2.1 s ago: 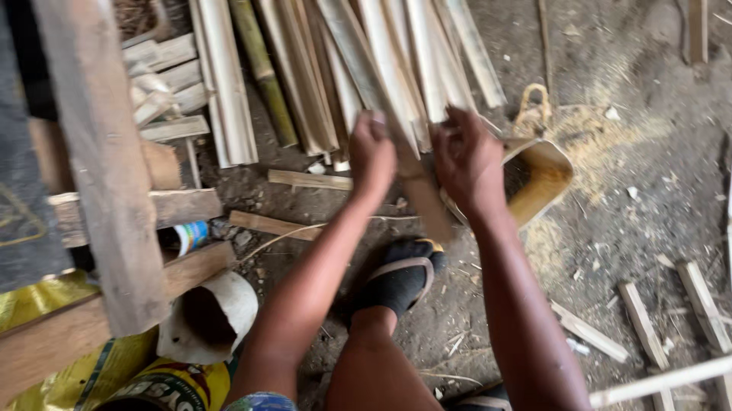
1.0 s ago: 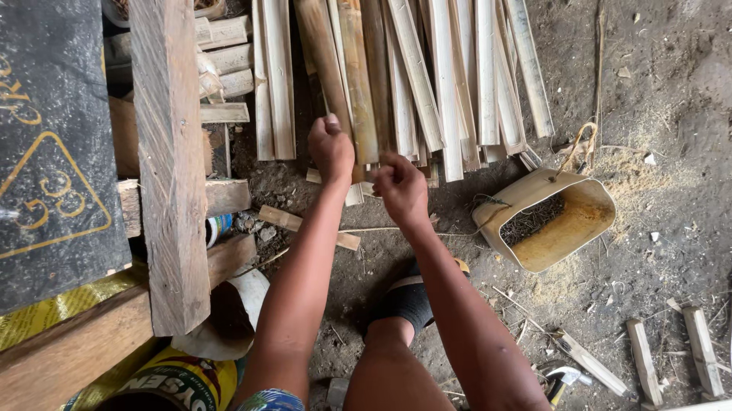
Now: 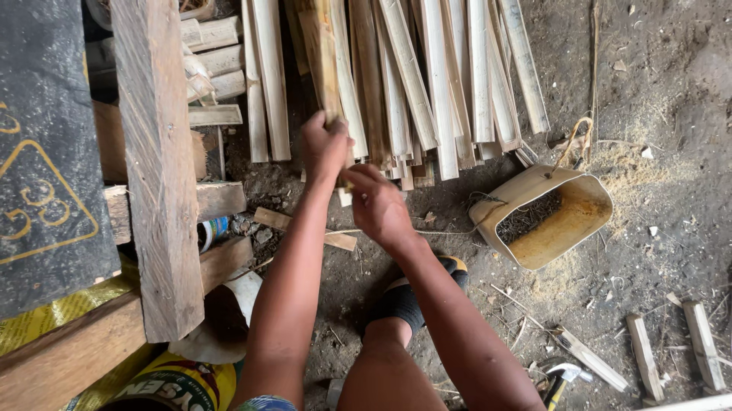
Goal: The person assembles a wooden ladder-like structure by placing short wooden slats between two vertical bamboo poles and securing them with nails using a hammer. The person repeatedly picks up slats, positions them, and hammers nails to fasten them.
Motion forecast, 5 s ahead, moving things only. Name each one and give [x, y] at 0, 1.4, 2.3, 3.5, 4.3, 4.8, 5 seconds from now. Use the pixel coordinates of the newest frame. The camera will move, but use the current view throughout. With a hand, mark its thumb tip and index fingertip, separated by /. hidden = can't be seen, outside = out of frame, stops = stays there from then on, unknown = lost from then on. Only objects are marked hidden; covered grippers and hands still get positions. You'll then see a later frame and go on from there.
long pale bamboo slat: [340, 80] [402, 121] outside outside outside [430, 25] [410, 63]
long yellow-brown bamboo slat: [325, 74] [304, 95] [304, 95] [304, 95] [304, 95] [304, 95] [340, 73]
left hand: [347, 115]/[329, 114] [370, 155]/[395, 174] [666, 243]/[724, 235] outside [574, 203]/[569, 160] [395, 85]/[369, 76] [352, 99]/[339, 88]
right hand: [363, 185]/[348, 170] [419, 166]/[422, 155] outside outside [576, 332]/[608, 292] [450, 128]/[458, 98] [403, 149]/[418, 109]

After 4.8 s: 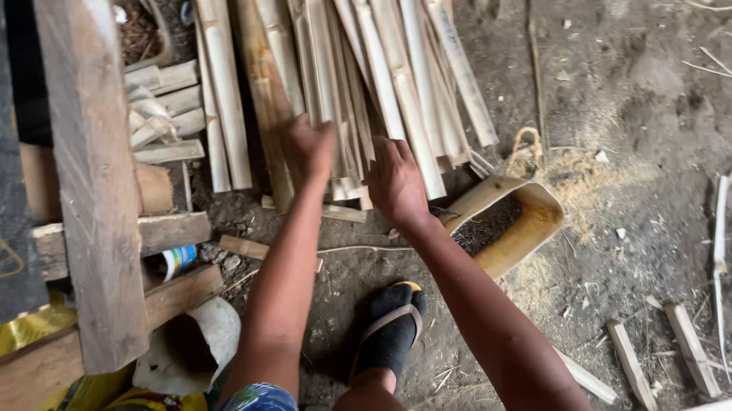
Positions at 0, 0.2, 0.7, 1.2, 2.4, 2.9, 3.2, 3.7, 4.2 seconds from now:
long pale bamboo slat: [320, 80] [297, 119] stops
long yellow-brown bamboo slat: [268, 97] [276, 114] [232, 133] [232, 133] [232, 133] [242, 150] [254, 146] [218, 134] [224, 125]
long pale bamboo slat with tan back: hidden hidden [346, 93] [347, 99] [372, 115] [331, 124] [348, 116] stops
left hand: [330, 122]/[306, 115] [287, 140]/[275, 130] [305, 147]/[278, 126] [294, 169]/[269, 144] [312, 136]/[285, 125] [260, 166]/[266, 172] [285, 166]/[238, 141] [246, 169]/[209, 143] [259, 154]/[218, 130]
right hand: [376, 160]/[380, 132] [339, 182]/[349, 144] [385, 148]/[375, 163] [380, 164]/[379, 154] [378, 191]/[384, 198] [352, 183]/[360, 194] [368, 173]/[376, 166] [302, 202]/[304, 167] [292, 201]/[291, 175]

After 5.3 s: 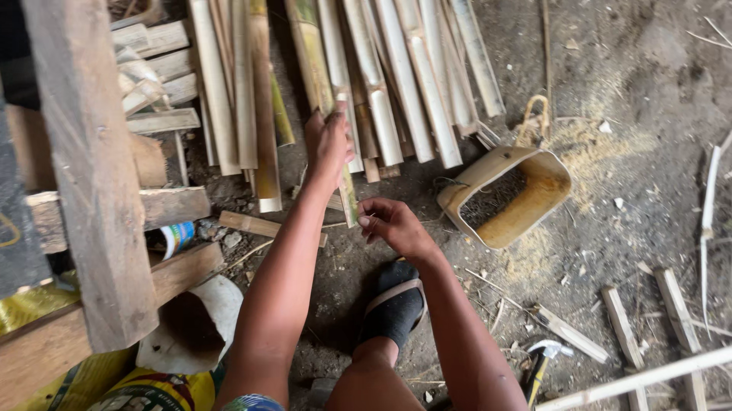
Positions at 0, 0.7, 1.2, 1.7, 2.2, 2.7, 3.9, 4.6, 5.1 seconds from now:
claw hammer with yellow and black handle: [539, 368] [539, 368] [539, 368] [536, 360] [520, 366] [508, 353] [502, 341] [508, 355] [512, 366]
long pale bamboo slat with greenish back: [324, 97] [691, 252] outside outside outside outside outside outside outside
short bamboo crosspiece: [572, 333] [572, 333] [572, 333] [572, 333] [572, 333] [562, 320] [569, 283] stops
left hand: [340, 103]/[343, 122] [656, 184]/[710, 153] [565, 333]/[564, 329] [532, 313]/[531, 308] [552, 347]/[561, 352] [543, 315]/[560, 301] [497, 260]/[497, 259] [563, 379]/[567, 379] [614, 389]/[604, 382]
right hand: [360, 220]/[354, 213] [609, 376]/[619, 374] outside [549, 375]/[560, 371] [551, 401]/[552, 396] [531, 381]/[531, 377] [525, 366]/[524, 362] [573, 401]/[586, 397] outside

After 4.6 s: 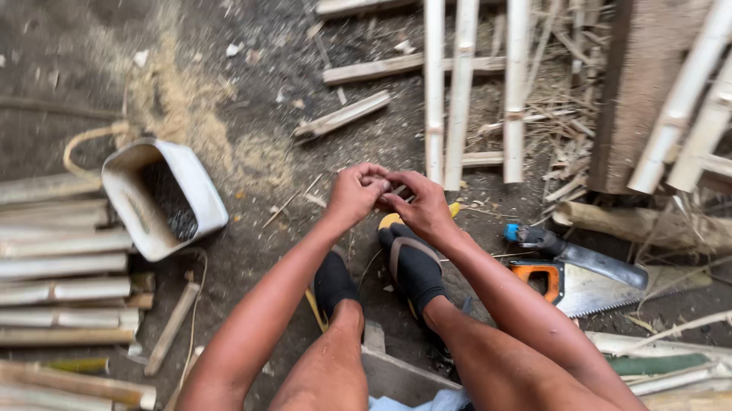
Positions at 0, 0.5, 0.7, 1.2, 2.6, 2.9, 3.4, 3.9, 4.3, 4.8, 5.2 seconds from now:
long pale bamboo slat with greenish back: [460, 80] [473, 63] [467, 59] [453, 66] [454, 85] [454, 88] [450, 92] [459, 82] [460, 80] [437, 87] [403, 86]
short bamboo crosspiece: [342, 116] [342, 116] [342, 116] [342, 116] [342, 116] [342, 116] [342, 116] [351, 116] [358, 115] [381, 159] [383, 158]
left hand: [386, 181]/[390, 174] [427, 109]/[423, 114] [473, 93]/[451, 45] [458, 90]/[444, 54] [450, 99]/[437, 62] [452, 98]/[438, 60] [451, 98]/[437, 61] [435, 78]/[430, 41] [342, 126]/[337, 114] [368, 162]/[387, 149] [377, 166]/[385, 144]
right hand: [386, 196]/[387, 179] [471, 159]/[471, 158] [462, 163]/[464, 161] [457, 156]/[461, 155] [450, 170]/[448, 176] [448, 172]/[447, 179] [465, 171]/[463, 177] [456, 172]/[459, 173] [456, 171]/[455, 169] [440, 168]/[439, 164] [412, 169]/[413, 166]

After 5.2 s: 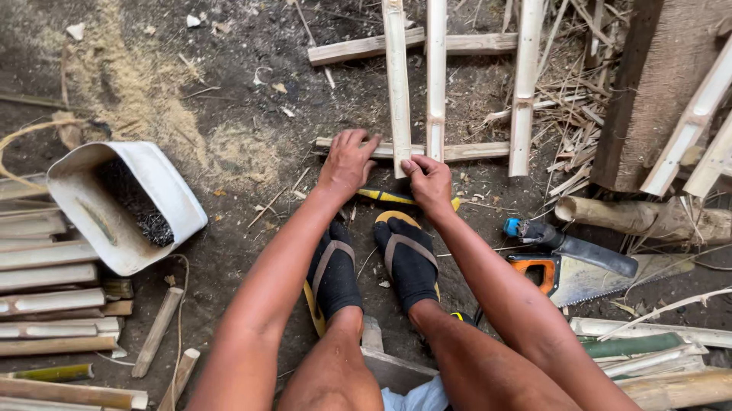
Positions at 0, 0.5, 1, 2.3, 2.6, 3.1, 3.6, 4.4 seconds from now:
claw hammer with yellow and black handle: [385, 196] [385, 196] [385, 196] [304, 205] [288, 179] [362, 151] [377, 153] [400, 153]
long pale bamboo slat with greenish back: [398, 74] [350, 92] [347, 84] [274, 79] [274, 79] [274, 79] [274, 79] [295, 70]
left hand: [365, 160]/[375, 135] [333, 205]/[327, 194] [340, 160]/[342, 145] [163, 211]/[168, 206] [171, 207]/[168, 203] [128, 186]/[128, 188] [240, 155]/[244, 156] [332, 103]/[326, 105]
right hand: [404, 164]/[405, 159] [393, 182]/[391, 177] [384, 177]/[381, 173] [292, 237]/[289, 214] [290, 226]/[299, 212] [358, 195]/[367, 188] [375, 195]/[383, 188] [392, 190]/[395, 186]

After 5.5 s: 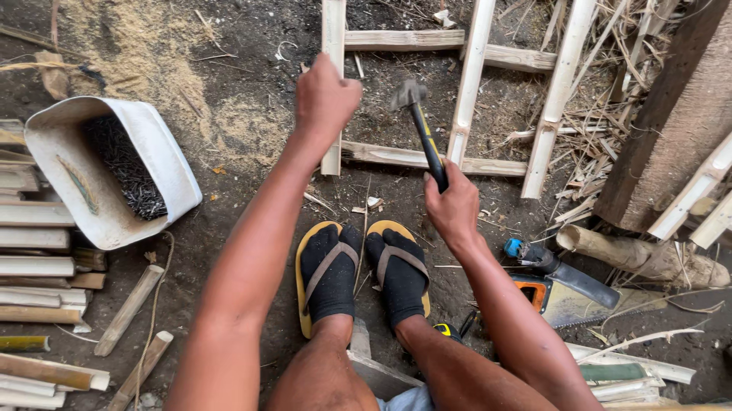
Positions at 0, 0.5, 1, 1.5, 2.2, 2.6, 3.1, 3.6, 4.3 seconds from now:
claw hammer with yellow and black handle: [424, 137] [386, 169] [401, 192] [394, 185] [382, 186] [384, 184] [386, 135] [373, 127] [375, 132]
long pale bamboo slat with greenish back: [332, 63] [332, 63] [345, 81] stops
left hand: [346, 85]/[338, 83] [331, 129]/[331, 128] [349, 130]/[347, 127] [343, 150]/[342, 145] [346, 153]/[344, 150] [349, 151]/[346, 149] [358, 168]/[332, 145] [358, 167]/[334, 148] [360, 172]/[336, 151]
right hand: [430, 177]/[440, 165] [401, 203]/[405, 205] [412, 226]/[418, 220] [404, 220]/[407, 215] [397, 215]/[407, 214] [392, 214]/[404, 211] [389, 174]/[403, 152] [384, 159]/[393, 151] [386, 164]/[393, 151]

